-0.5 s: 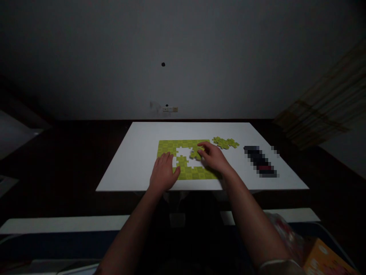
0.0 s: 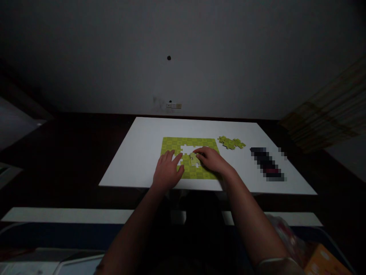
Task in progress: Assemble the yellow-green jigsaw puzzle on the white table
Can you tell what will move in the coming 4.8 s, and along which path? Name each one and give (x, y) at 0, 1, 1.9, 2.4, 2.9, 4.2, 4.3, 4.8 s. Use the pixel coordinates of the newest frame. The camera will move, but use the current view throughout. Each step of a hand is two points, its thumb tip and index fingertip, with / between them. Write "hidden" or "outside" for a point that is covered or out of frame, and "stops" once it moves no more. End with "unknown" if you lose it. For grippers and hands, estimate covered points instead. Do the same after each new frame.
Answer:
yellow-green jigsaw piece: (194, 158) (194, 159) (207, 152) (198, 150) (195, 150) (200, 154) stops
right hand: (197, 155)/(192, 153) (197, 156)/(194, 155) (213, 152)/(209, 147) (199, 155)/(198, 146) (198, 156)/(197, 146) (225, 149)/(226, 140) (226, 148)/(226, 142) (218, 147)/(221, 137)

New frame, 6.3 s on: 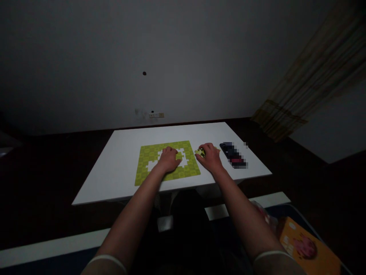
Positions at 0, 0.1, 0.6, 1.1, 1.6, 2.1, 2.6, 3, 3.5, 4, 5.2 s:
yellow-green jigsaw piece: (179, 156) (179, 157) (180, 157) (180, 159) (183, 163) (184, 162) (185, 163) (185, 163) (185, 164) (184, 162) (184, 161)
left hand: (179, 160)/(176, 153) (179, 160)/(178, 155) (179, 161)/(182, 151) (181, 164)/(184, 154) (184, 165)/(187, 161) (185, 164)/(185, 166) (185, 164)/(187, 165) (182, 162)/(187, 163) (187, 165)/(188, 162) (185, 163)/(188, 160) (186, 165)/(188, 154)

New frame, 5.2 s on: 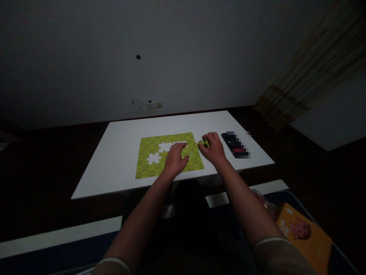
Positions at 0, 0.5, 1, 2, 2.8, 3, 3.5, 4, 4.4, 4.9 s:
yellow-green jigsaw piece: (184, 152) (152, 148) (138, 156) (125, 163) stops
yellow-green jigsaw piece: (206, 142) (207, 140) (189, 144) (159, 155) (148, 158) (147, 157) (151, 161) (155, 162) stops
yellow-green jigsaw piece: hidden (214, 141) (200, 142) hidden (169, 155) (173, 153) (173, 154) stops
left hand: (186, 156)/(188, 144) (148, 150)/(151, 145) (141, 159)/(142, 151) (156, 154)/(155, 150) (151, 156)/(147, 153) (148, 157)/(146, 151) (152, 159)/(147, 155) (157, 164)/(157, 157) stops
right hand: (202, 144)/(201, 139) (211, 141)/(208, 137) (192, 142)/(192, 137) unknown

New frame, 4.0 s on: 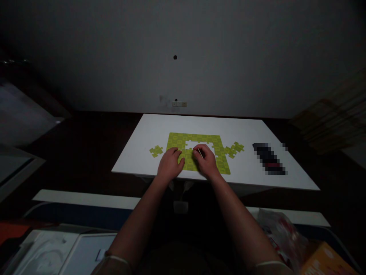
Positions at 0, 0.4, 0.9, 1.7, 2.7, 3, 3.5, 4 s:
yellow-green jigsaw piece: (200, 153) (199, 153) (199, 153) (194, 150) (197, 146) (196, 143) (192, 146) (220, 130)
left hand: (183, 158)/(183, 153) (181, 158)/(181, 152) (182, 158)/(183, 153) (181, 159)/(182, 148) (182, 152)/(182, 147) (170, 151)/(173, 147) (173, 155)/(177, 154) (181, 159)/(176, 155)
right hand: (195, 151)/(194, 151) (194, 152)/(193, 152) (193, 152)/(193, 152) (195, 153)/(196, 144) (197, 148)/(201, 143) (201, 143)/(204, 140) (194, 144)/(194, 141) (223, 130)/(223, 128)

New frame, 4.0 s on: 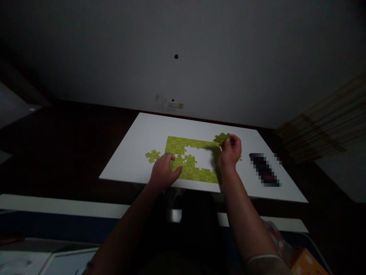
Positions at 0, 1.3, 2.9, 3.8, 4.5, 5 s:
yellow-green jigsaw piece: (177, 162) (179, 163) (180, 167) (179, 167) (172, 162) (169, 160)
yellow-green jigsaw piece: (222, 138) (210, 163) (201, 160) (220, 155) hidden hidden
yellow-green jigsaw piece: hidden hidden hidden hidden (228, 170) (237, 177)
left hand: (180, 167)/(175, 162) (181, 166)/(182, 159) (181, 172)/(185, 165) (181, 172)/(185, 165) (172, 165)/(178, 161) (170, 162)/(173, 160)
right hand: (226, 139)/(226, 136) (214, 162)/(215, 159) (200, 164)/(201, 155) (221, 152)/(219, 147) (231, 163)/(227, 165) (180, 170)/(186, 161)

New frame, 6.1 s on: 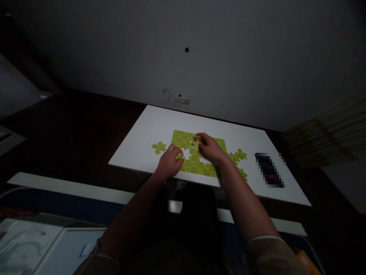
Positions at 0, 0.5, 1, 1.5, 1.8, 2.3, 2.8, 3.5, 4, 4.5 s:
yellow-green jigsaw piece: (195, 145) (194, 144) (192, 145) (186, 145) (202, 147) (187, 150) (187, 149) (182, 154) (181, 154) (185, 155)
left hand: (180, 159)/(182, 157) (181, 160)/(184, 158) (173, 154)/(174, 152) (175, 154)/(177, 154) (177, 155)/(180, 155) (179, 157)/(181, 150) (177, 158)/(182, 148) (175, 156)/(180, 148) (176, 156)/(180, 147) (178, 158)/(184, 151)
right hand: (199, 146)/(194, 136) (197, 144)/(196, 137) (195, 143)/(195, 136) (189, 146)/(186, 140) (204, 145)/(205, 140) (188, 148)/(184, 142) (187, 146)/(187, 142) (185, 150)/(183, 151) (185, 151)/(181, 151) (190, 152)/(186, 150)

